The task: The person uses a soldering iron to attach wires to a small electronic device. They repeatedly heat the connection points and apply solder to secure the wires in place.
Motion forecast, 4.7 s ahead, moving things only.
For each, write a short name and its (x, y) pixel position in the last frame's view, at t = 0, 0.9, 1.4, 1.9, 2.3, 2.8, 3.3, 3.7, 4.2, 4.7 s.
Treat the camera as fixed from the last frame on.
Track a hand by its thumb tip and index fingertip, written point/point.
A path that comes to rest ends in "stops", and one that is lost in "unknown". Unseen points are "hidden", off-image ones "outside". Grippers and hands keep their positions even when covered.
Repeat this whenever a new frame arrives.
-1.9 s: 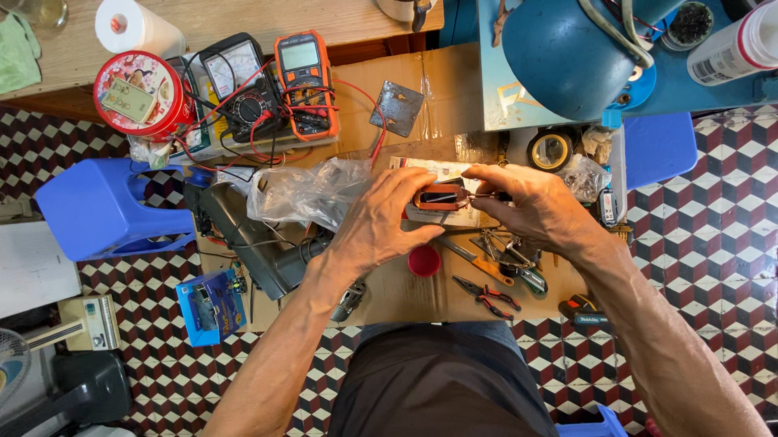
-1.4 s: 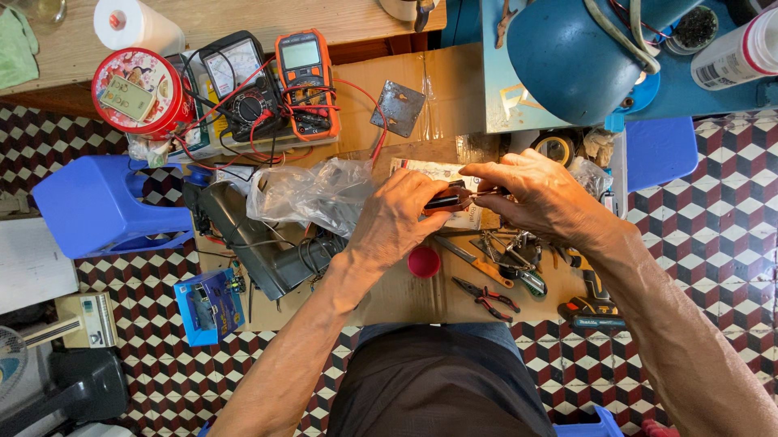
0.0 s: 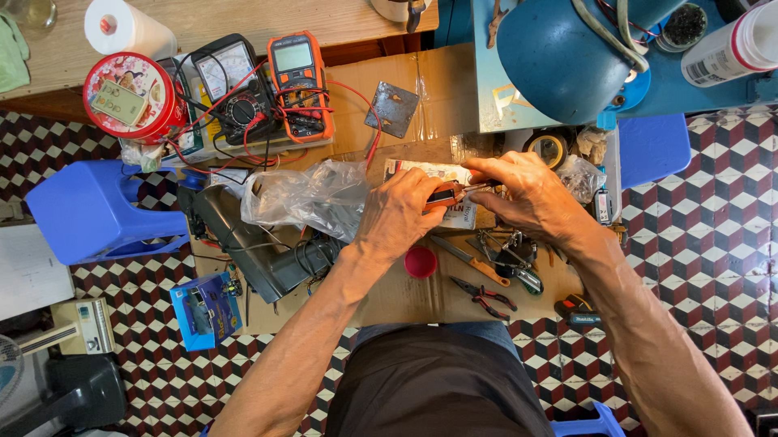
left hand: (440, 206)/(442, 186) (442, 211)/(443, 181) (440, 208)/(440, 181) (439, 214)/(440, 170) (432, 217)/(429, 186) (429, 219)/(428, 188) (430, 215)/(428, 184) (427, 213)/(425, 184) stops
right hand: (473, 197)/(466, 158) (456, 194)/(460, 199) (447, 188)/(455, 195) (449, 188)/(456, 193) (452, 190)/(455, 194) (454, 189)/(458, 195) (451, 184)/(456, 191) (453, 183)/(457, 190) stops

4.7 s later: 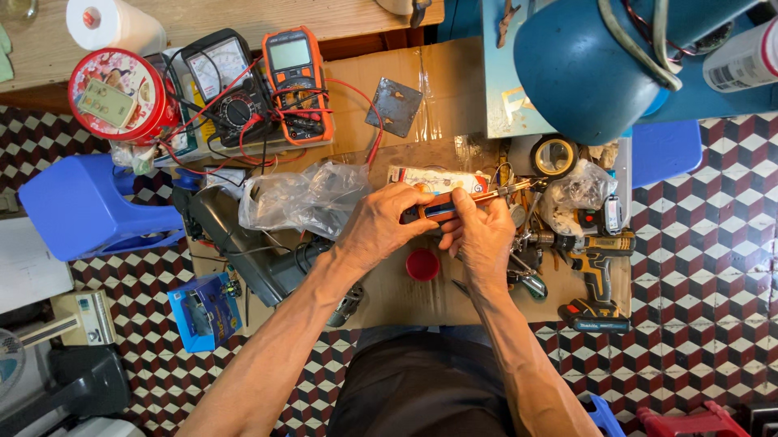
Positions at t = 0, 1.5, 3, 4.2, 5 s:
black bobbin with copper winding: (429, 210) (420, 211) (438, 213) (432, 221) (477, 240)
copper loop with soldering tip: (477, 198) (460, 197) (477, 200) (472, 209) (497, 199)
left hand: (431, 229)/(427, 198) (421, 225)/(419, 199) (435, 231)/(426, 202) (430, 233)/(430, 211) (456, 252)/(457, 229)
right hand: (459, 192)/(463, 202) (433, 199)/(456, 201) (467, 203)/(461, 206) (497, 206)/(473, 214) (501, 245)/(489, 222)

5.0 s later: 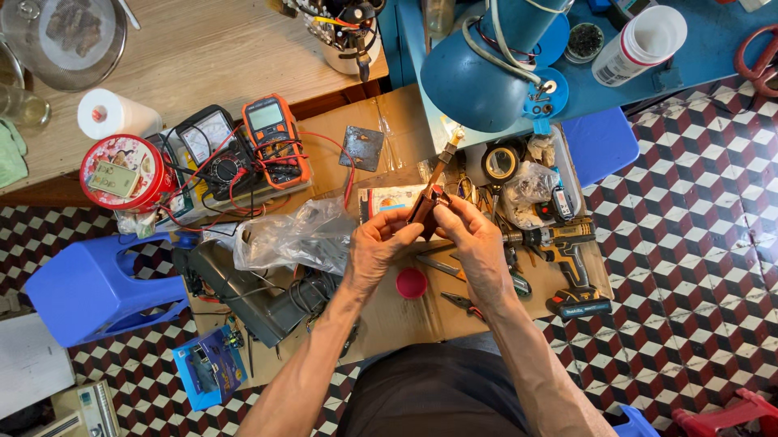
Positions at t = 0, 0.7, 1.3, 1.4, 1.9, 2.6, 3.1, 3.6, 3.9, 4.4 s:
black bobbin with copper winding: (427, 216) (440, 225) (468, 236) (482, 236) (477, 230) (447, 216) (443, 197) (441, 190) (425, 187) (421, 196)
copper loop with soldering tip: (435, 180) (462, 195) (489, 224) (502, 221) (495, 218) (485, 198) (480, 184) (479, 178) (464, 174) (459, 183)
left hand: (413, 230)/(414, 215) (431, 241)/(423, 209) (473, 246)/(458, 222) (483, 248)/(472, 221) (471, 256)/(459, 224) (428, 214)/(446, 209) (423, 188)/(435, 188) (421, 187)/(440, 185) (415, 195)/(430, 182) (412, 204)/(425, 191)
right hand: (440, 210)/(432, 199) (450, 226)/(441, 209) (535, 185)/(481, 204) (548, 184)/(494, 211) (540, 176)/(491, 208) (465, 193)/(452, 204) (462, 173)/(443, 184) (459, 169)/(442, 182) (456, 175)/(439, 181) (449, 187)/(435, 190)

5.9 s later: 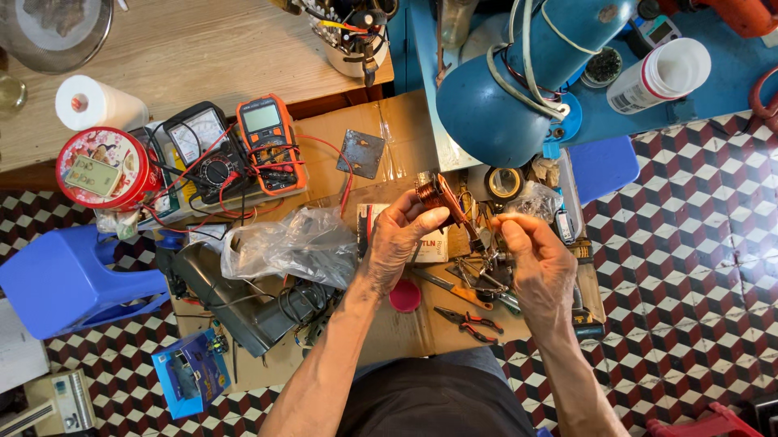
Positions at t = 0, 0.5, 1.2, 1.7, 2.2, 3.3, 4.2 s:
black bobbin with copper winding: (432, 197) (441, 195) (449, 200) (490, 209) (464, 200) (413, 231) (412, 238)
copper loop with soldering tip: (459, 217) (454, 203) (458, 211) (491, 222) (470, 226) (440, 233) (439, 236)
left hand: (440, 214)/(444, 193) (449, 216)/(450, 190) (453, 224)/(458, 188) (493, 228)/(499, 192) (469, 212)/(475, 192) (417, 237)/(427, 220) (415, 245)/(423, 230)
right hand: (508, 229)/(499, 221) (468, 210)/(468, 189) (471, 220)/(473, 194) (508, 227)/(511, 197) (515, 221)/(510, 198) (449, 259)/(442, 234) (453, 263)/(447, 242)

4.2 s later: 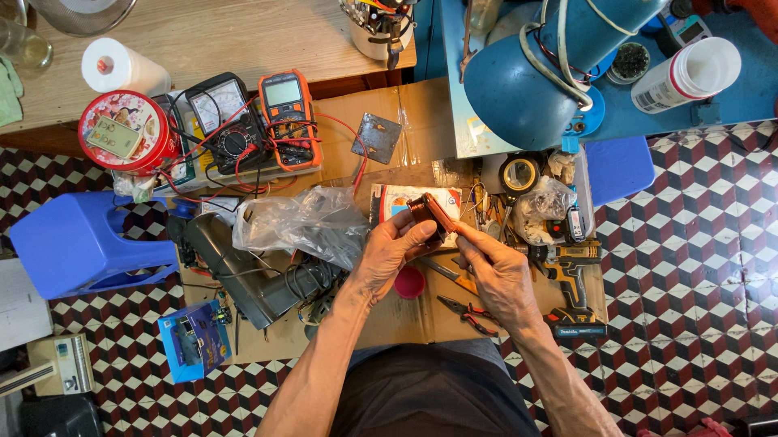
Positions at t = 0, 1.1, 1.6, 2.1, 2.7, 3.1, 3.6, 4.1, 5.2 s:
black bobbin with copper winding: (424, 218) (345, 260) (358, 252) (374, 249) (414, 257) (417, 287) (431, 322) (437, 331) (354, 307)
copper loop with soldering tip: (449, 223) (426, 209) (415, 208) stops
left hand: (427, 225)/(435, 212) (336, 267)/(348, 243) (346, 258)/(367, 238) (364, 260)/(377, 231) (424, 283)/(414, 233) (425, 313)/(413, 262) (440, 345)/(434, 299) (438, 338)/(427, 298) (341, 313)/(348, 292)
right hand: (463, 247)/(458, 226) (428, 225)/(429, 211) (418, 226)/(416, 211) (423, 225)/(416, 209) (433, 267)/(439, 255) (431, 298)/(437, 287) (450, 330)/(451, 324) (566, 315)/(553, 311) (482, 330)/(479, 321)

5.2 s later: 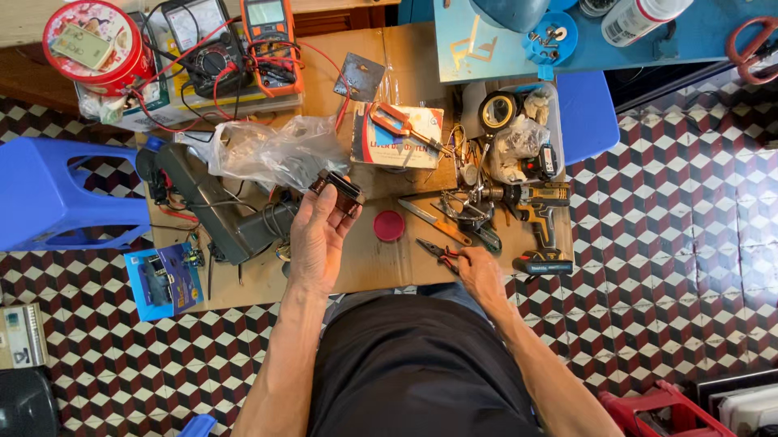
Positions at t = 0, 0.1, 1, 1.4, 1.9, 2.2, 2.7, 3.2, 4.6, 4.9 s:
black bobbin with copper winding: (339, 192) (337, 190) (412, 98) (441, 73) (455, 72) (447, 86) (440, 74) (440, 73) (436, 82) (435, 89)
green-handled utility knife: (478, 231) (478, 231) (529, 281) (487, 185) (451, 116) (442, 122) (439, 125) (435, 120) (424, 147) (427, 141)
left hand: (327, 192)/(334, 182) (324, 191)/(331, 182) (407, 99)/(413, 82) (422, 54)/(437, 49) (432, 56)/(449, 48) (422, 60)/(445, 57) (416, 56)/(432, 50) (413, 58)/(428, 52) (412, 61)/(428, 64) (415, 70)/(429, 71)
right hand: (458, 249)/(456, 243) (452, 243)/(452, 240) (516, 293)/(525, 290) (474, 185)/(475, 171) (457, 95)/(471, 67) (448, 91)/(458, 62) (443, 92)/(453, 60) (440, 90)/(448, 57) (429, 121)/(441, 92) (433, 109)/(437, 81)

